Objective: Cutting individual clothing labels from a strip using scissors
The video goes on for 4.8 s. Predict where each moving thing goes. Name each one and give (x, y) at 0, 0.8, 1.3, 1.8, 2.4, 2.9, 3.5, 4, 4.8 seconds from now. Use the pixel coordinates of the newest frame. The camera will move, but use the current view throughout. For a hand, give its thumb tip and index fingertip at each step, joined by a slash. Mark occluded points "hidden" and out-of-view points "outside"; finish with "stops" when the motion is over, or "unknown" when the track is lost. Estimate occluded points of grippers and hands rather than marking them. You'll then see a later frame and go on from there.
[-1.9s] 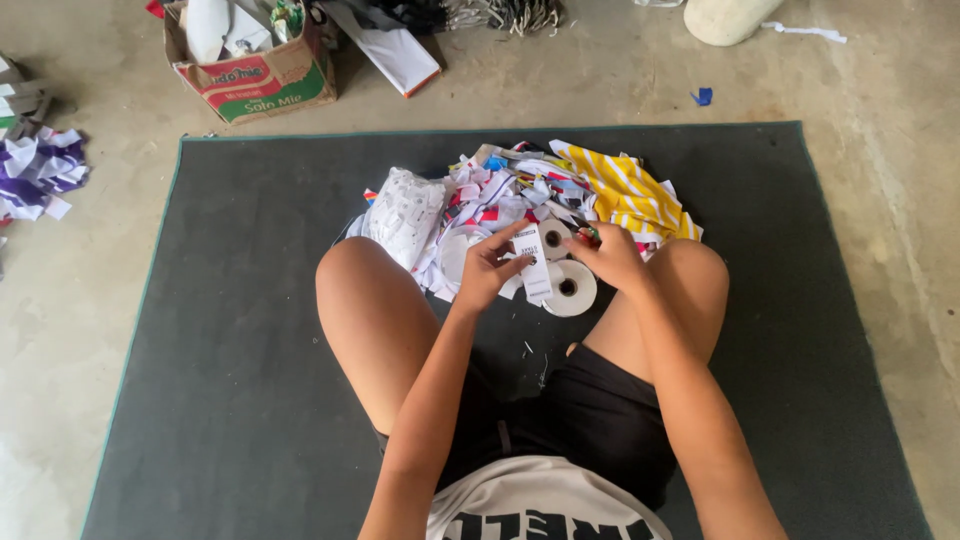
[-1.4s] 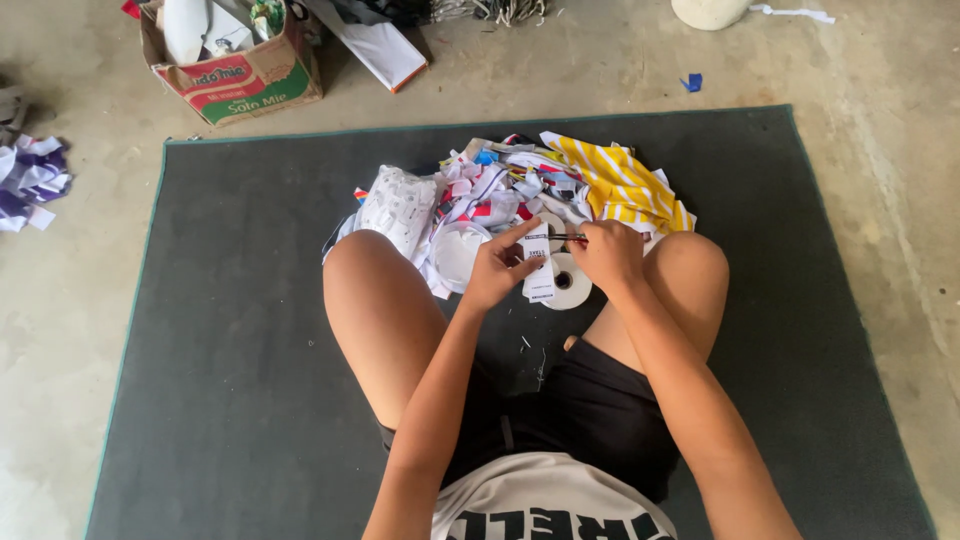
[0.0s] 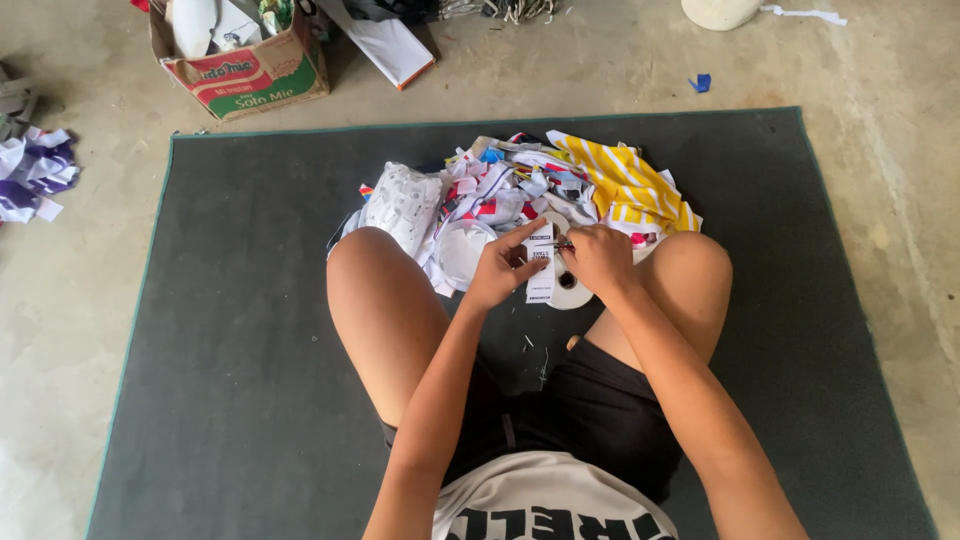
small thread snip scissors: (559, 245) (559, 244) (559, 246) (559, 244) (587, 230) (610, 239) (702, 210) (697, 210) (612, 239)
white printed label strip: (540, 264) (541, 264) (539, 264) (539, 265) (526, 229) (566, 244) (603, 216) (607, 203) (566, 265)
cut white clothing label: hidden hidden hidden hidden (531, 269) (551, 305) (494, 278) (475, 258) hidden
left hand: (545, 264)/(542, 220) (545, 264)/(542, 219) (546, 265)/(544, 220) (546, 264)/(544, 220) (529, 253)/(522, 210) (563, 288)/(573, 254) (494, 264)/(488, 235) (478, 263)/(479, 244) (563, 277)/(540, 232)
right hand: (567, 252)/(578, 251) (568, 252)/(576, 248) (568, 253)/(574, 247) (566, 252)/(573, 246) (565, 230)/(587, 240) (589, 209)/(565, 199) (680, 187)/(659, 178) (670, 191)/(651, 183) (581, 220)/(576, 222)

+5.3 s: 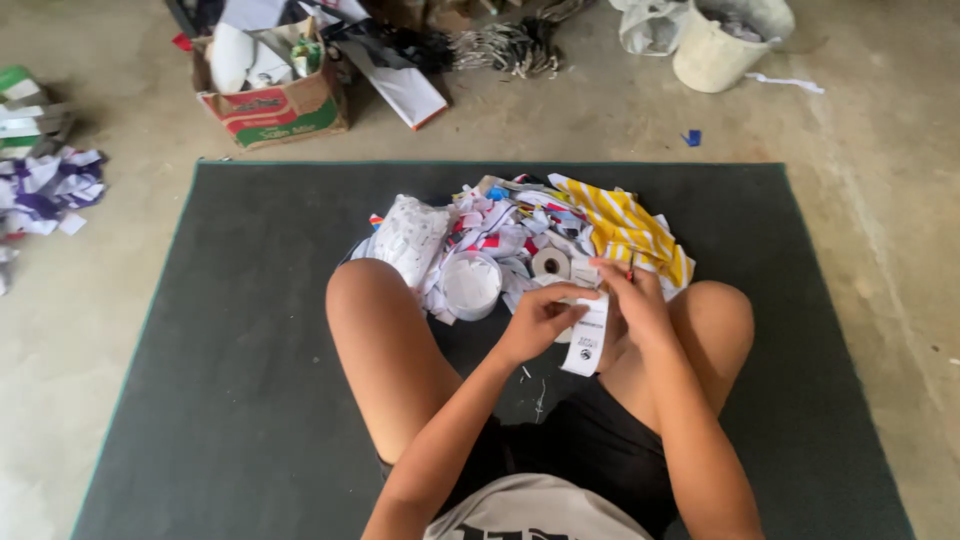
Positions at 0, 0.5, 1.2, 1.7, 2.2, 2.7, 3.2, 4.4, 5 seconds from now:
small thread snip scissors: (631, 270) (606, 221) (590, 184) (591, 201) (585, 219) stops
white printed label strip: (588, 327) (560, 222) (536, 229) (542, 227) (548, 239) (552, 241) stops
left hand: (587, 311)/(595, 290) (552, 201)/(558, 182) (543, 216)/(545, 182) (549, 223)/(548, 180) (551, 237)/(552, 199) (558, 242)/(561, 202) stops
right hand: (598, 262)/(593, 253) (585, 219)/(586, 214) (575, 183)/(574, 193) (573, 207)/(590, 212) (582, 222)/(598, 234) (580, 228)/(593, 234) stops

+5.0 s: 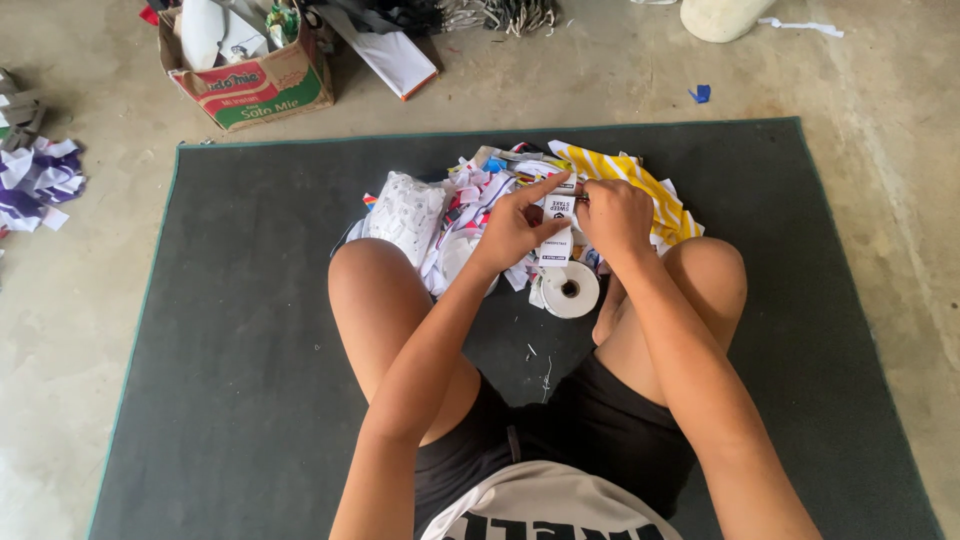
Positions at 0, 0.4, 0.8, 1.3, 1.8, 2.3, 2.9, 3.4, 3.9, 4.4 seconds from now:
small thread snip scissors: (581, 198) (578, 197) (617, 176) (641, 178) (696, 152) (697, 158) (683, 164) (632, 174) (627, 176) (615, 182)
white printed label strip: (557, 220) (557, 222) (549, 175) (588, 193) (615, 172) (622, 177) (617, 177) (576, 201) (568, 242) (564, 252)
cut white clothing label: hidden hidden (547, 223) (559, 269) (516, 296) (489, 228) hidden hidden hidden hidden
left hand: (564, 223)/(568, 176) (562, 225)/(566, 180) (548, 212)/(544, 162) (569, 257)/(584, 216) (539, 288)/(561, 254) (498, 235)/(495, 219) (486, 244)/(478, 230) (566, 233)/(556, 175) (558, 251)/(574, 217) (568, 259)/(589, 221)
right hand: (587, 202)/(593, 205) (583, 202)/(592, 204) (584, 180)/(600, 190) (620, 151)/(587, 138) (644, 139)/(639, 134) (640, 147)/(635, 140) (632, 152)/(623, 145) (588, 176)/(574, 164) (586, 182)/(573, 170) (573, 193)/(560, 178)

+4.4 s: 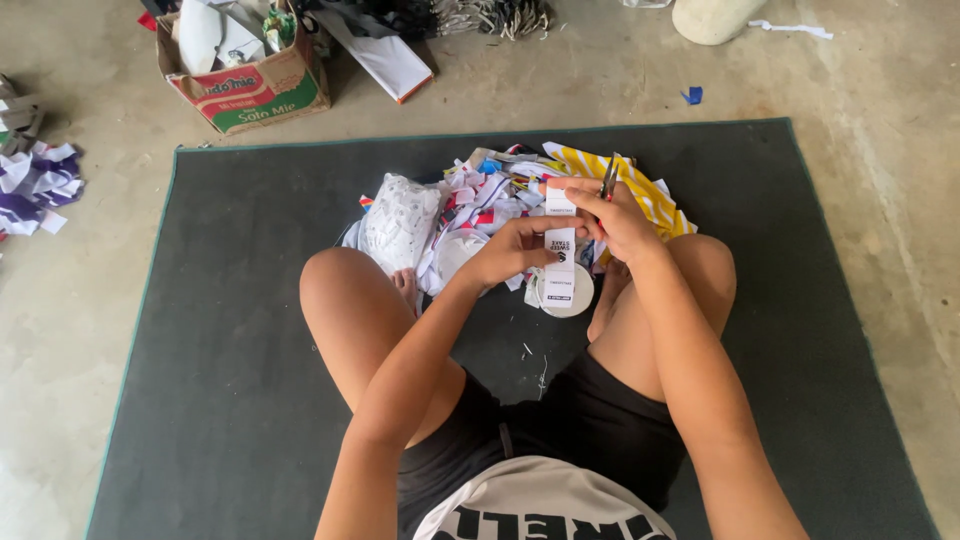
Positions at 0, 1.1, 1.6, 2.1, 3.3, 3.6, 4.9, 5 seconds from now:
small thread snip scissors: (609, 180) (576, 215) (567, 220) stops
left hand: (563, 256)/(584, 219) (541, 239)/(548, 192) (549, 245)/(557, 196) (553, 242)/(561, 191) (546, 242)/(554, 196) (546, 242)/(553, 196) (553, 241)/(562, 191) (554, 242)/(563, 192)
right hand: (567, 191)/(555, 177) (578, 220)/(593, 221) (572, 225)/(583, 227) stops

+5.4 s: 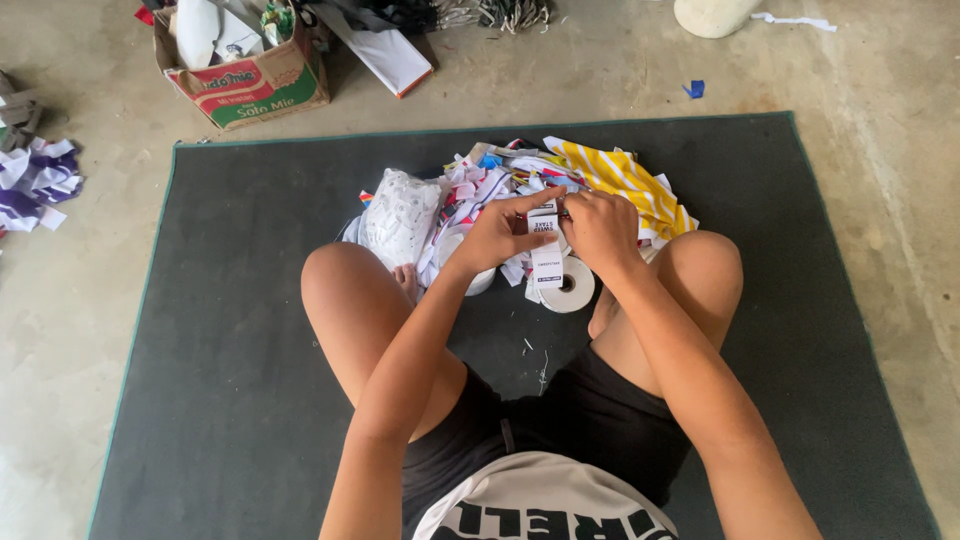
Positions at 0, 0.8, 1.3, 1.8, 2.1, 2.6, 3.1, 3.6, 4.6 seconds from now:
small thread snip scissors: (562, 213) (574, 202) (592, 207) (633, 164) (641, 168) (631, 170) (564, 236) (588, 206) (571, 197)
white printed label strip: (545, 245) (535, 202) (550, 212) (592, 235) (598, 210) (591, 216) (563, 251) (560, 221) (516, 195)
cut white clothing label: hidden (541, 247) (551, 264) (542, 338) (496, 270) hidden hidden hidden hidden
left hand: (550, 238)/(557, 192) (545, 234)/(551, 180) (551, 251)/(563, 204) (559, 325)/(594, 296) (507, 252)/(508, 220) (476, 249)/(477, 233) (556, 253)/(570, 208) (542, 233)/(543, 224) (500, 183)/(518, 187)
right hand: (569, 219)/(576, 218) (568, 205)/(583, 209) (583, 177)/(559, 167) (594, 171)/(592, 171) (603, 165)/(602, 162) (593, 172)/(592, 170) (546, 267)/(542, 251) (579, 225)/(582, 188) (550, 205)/(552, 181)

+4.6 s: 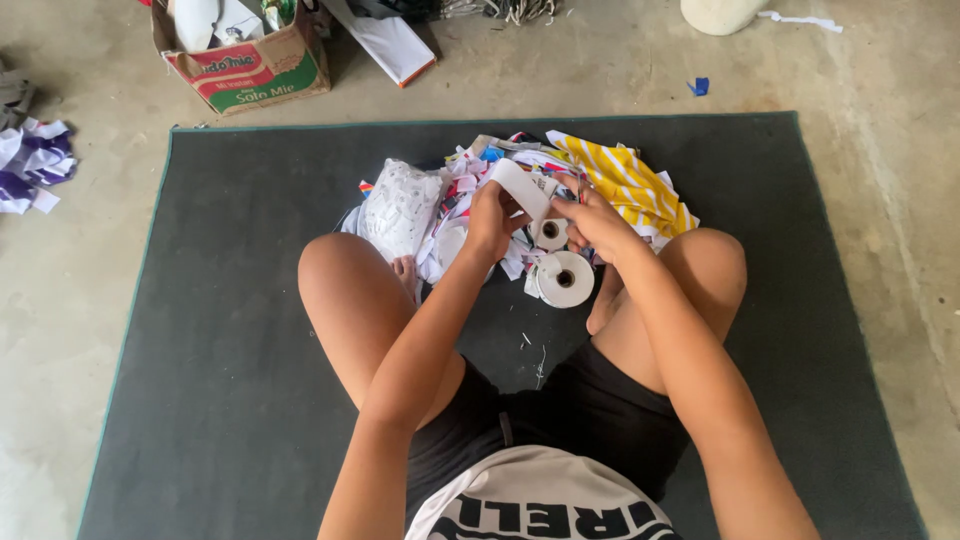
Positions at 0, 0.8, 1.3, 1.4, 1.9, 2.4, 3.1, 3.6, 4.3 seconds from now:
small thread snip scissors: (578, 192) (621, 166) (590, 209) (591, 208) (612, 175) (575, 204) (589, 198) (637, 162) (755, 130)
white printed label strip: (522, 189) (563, 218) (587, 248) (569, 241) (559, 176) (508, 169) (541, 236) (561, 236) (595, 203)
left hand: (507, 176)/(524, 181) (484, 190)/(473, 172) (569, 240)/(580, 213) (573, 242)/(578, 227) (554, 196)/(545, 192) (498, 159)/(492, 165) (535, 204)/(537, 173) (554, 263)/(551, 262) (489, 262)/(501, 276)
right hand: (557, 200)/(558, 175) (609, 182)/(599, 148) (594, 216)/(559, 191) (596, 213)/(564, 190) (596, 181)/(615, 154) (545, 222)/(543, 178) (570, 214)/(574, 215) (627, 167)/(636, 160) (747, 141)/(746, 147)

